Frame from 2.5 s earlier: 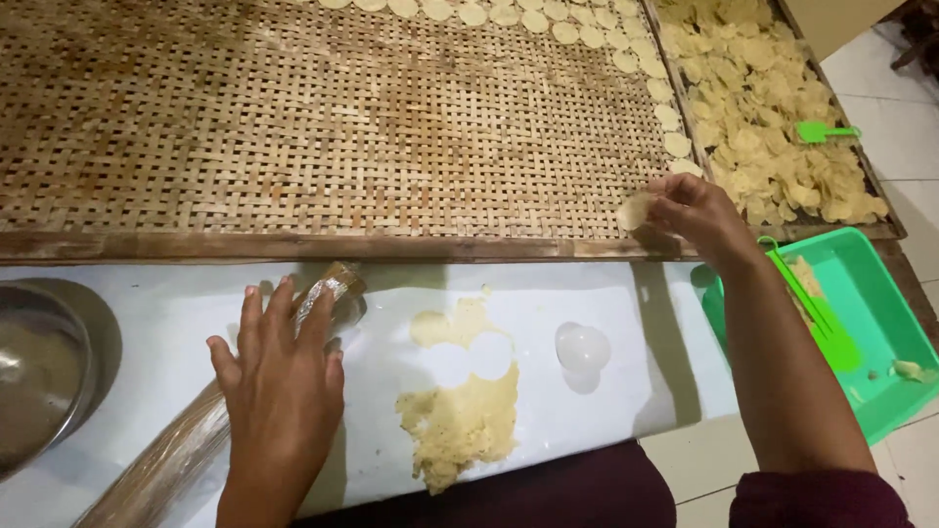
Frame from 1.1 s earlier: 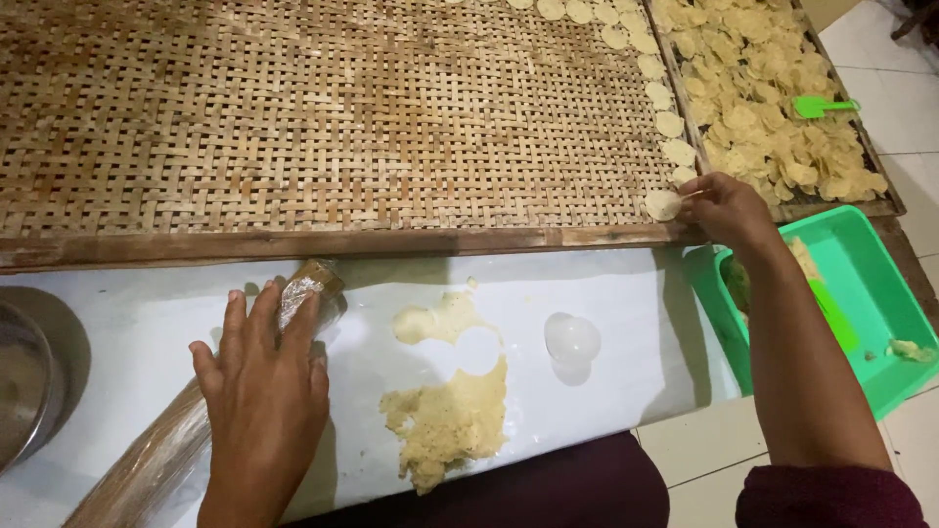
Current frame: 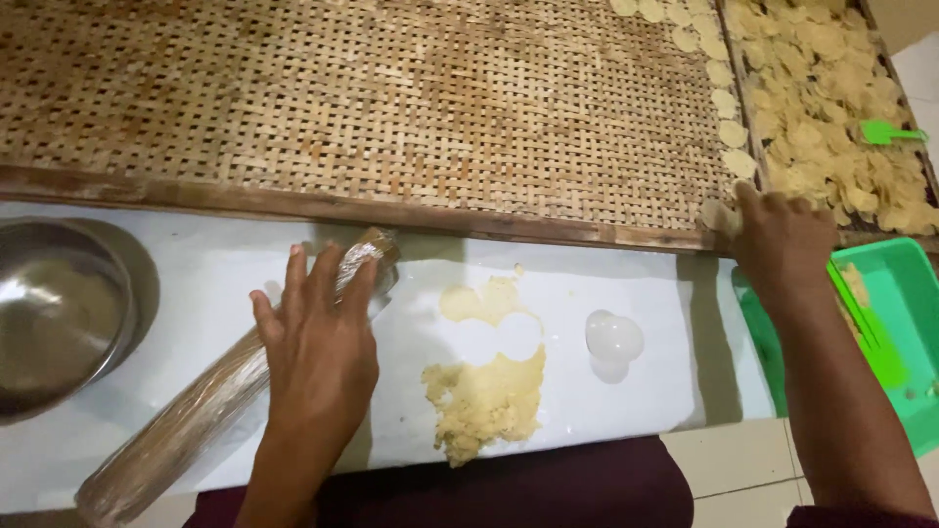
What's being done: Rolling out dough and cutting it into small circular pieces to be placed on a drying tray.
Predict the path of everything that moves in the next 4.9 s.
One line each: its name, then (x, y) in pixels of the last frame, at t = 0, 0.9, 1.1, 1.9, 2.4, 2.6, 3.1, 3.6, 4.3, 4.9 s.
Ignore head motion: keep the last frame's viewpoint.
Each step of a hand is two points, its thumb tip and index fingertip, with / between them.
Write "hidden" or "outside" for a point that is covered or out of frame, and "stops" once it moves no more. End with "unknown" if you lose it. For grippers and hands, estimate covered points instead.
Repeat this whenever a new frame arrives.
left hand: (355, 330)/(366, 269) (354, 330)/(363, 270) (353, 332)/(363, 271) (358, 332)/(367, 266) (357, 331)/(369, 266) (357, 336)/(368, 270) (361, 338)/(371, 268) (366, 335)/(382, 273) (386, 335)/(392, 270) (388, 330)/(394, 265)
right hand: (735, 216)/(747, 189) (511, 348)/(479, 316) (507, 357)/(485, 334) (518, 342)/(509, 329) (554, 309)/(534, 317) (559, 282)/(548, 268) (585, 291)/(558, 280) (523, 269)/(526, 265) outside outside

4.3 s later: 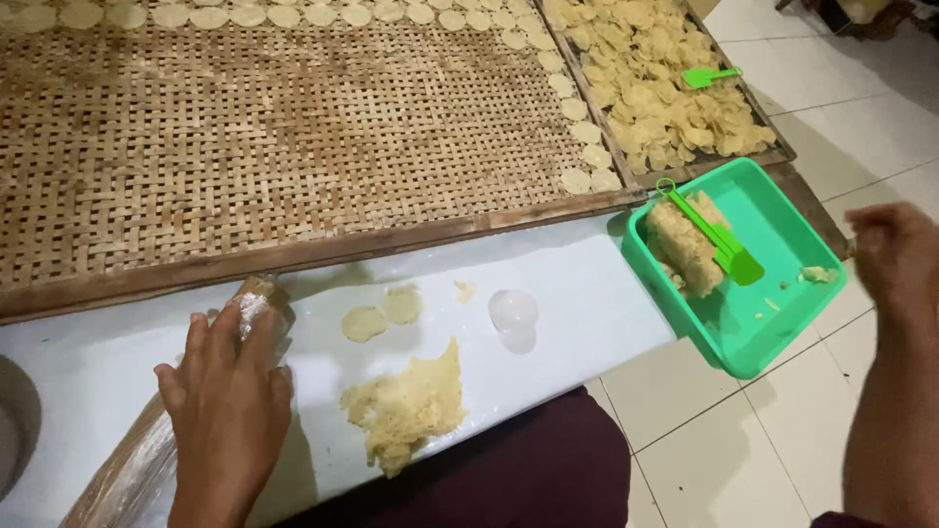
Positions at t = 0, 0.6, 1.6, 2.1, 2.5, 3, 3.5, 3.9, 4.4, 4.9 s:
thin round dough disc: (402, 304) (402, 304) (402, 304) (402, 304) (402, 304) (389, 296) (389, 293) (389, 295) (414, 269) (547, 150)
left hand: (277, 381)/(266, 316) (275, 375)/(265, 311) (250, 380)/(251, 320) (255, 384)/(251, 320) (264, 380)/(256, 319) (257, 382)/(246, 317) (260, 385)/(249, 319) (260, 383)/(249, 319) (260, 386)/(258, 316) (270, 382)/(263, 317)
right hand: (865, 229)/(855, 224) (887, 197)/(870, 161) (434, 295)/(415, 298) (503, 402)/(433, 380) (441, 335)/(434, 323) (387, 315)/(360, 294) (396, 303)/(371, 279) (390, 313)/(369, 278) (413, 249)/(399, 221) (563, 124)/(550, 109)

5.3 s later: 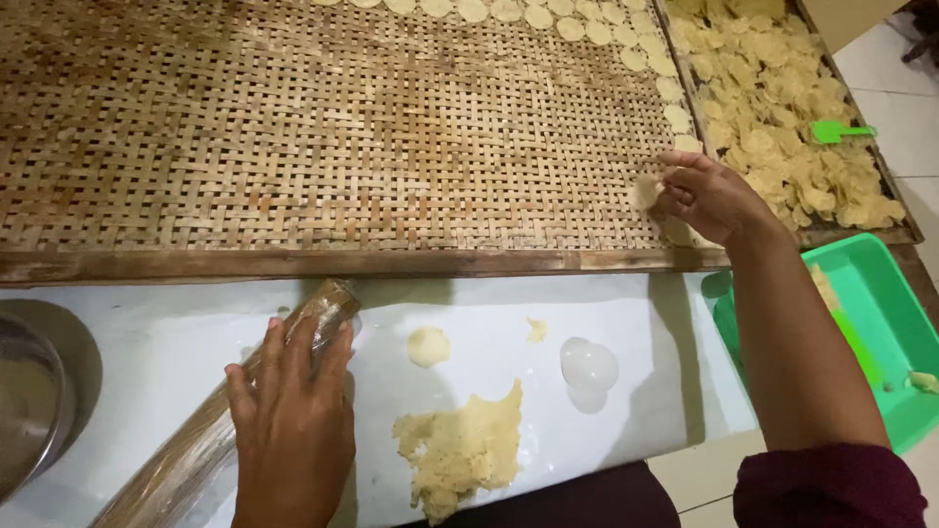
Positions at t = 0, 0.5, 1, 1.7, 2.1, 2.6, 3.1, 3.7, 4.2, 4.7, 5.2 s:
thin round dough disc: (646, 192) (671, 198) stops
thin round dough disc: (428, 346) (428, 346) (428, 346) (428, 346) (428, 346) (415, 344) (430, 336) (472, 295) (623, 150) (671, 167) (671, 169)
left hand: (340, 398)/(346, 337) (337, 398)/(342, 329) (335, 401)/(344, 330) (324, 388)/(338, 323) (314, 393)/(322, 322) (305, 406)/(307, 338) (306, 406)/(304, 343) (310, 412)/(321, 331) (317, 404)/(329, 322) (325, 388)/(332, 327) (324, 394)/(334, 326)
right hand: (672, 175)/(662, 159) (698, 189)/(692, 175) (704, 205)/(688, 181) (703, 195)/(683, 162) (463, 356)/(459, 342) (414, 368)/(401, 341) (438, 343)/(416, 324) (495, 283)/(481, 270) (653, 141)/(647, 124) (701, 167)/(696, 150) (712, 179)/(691, 158)

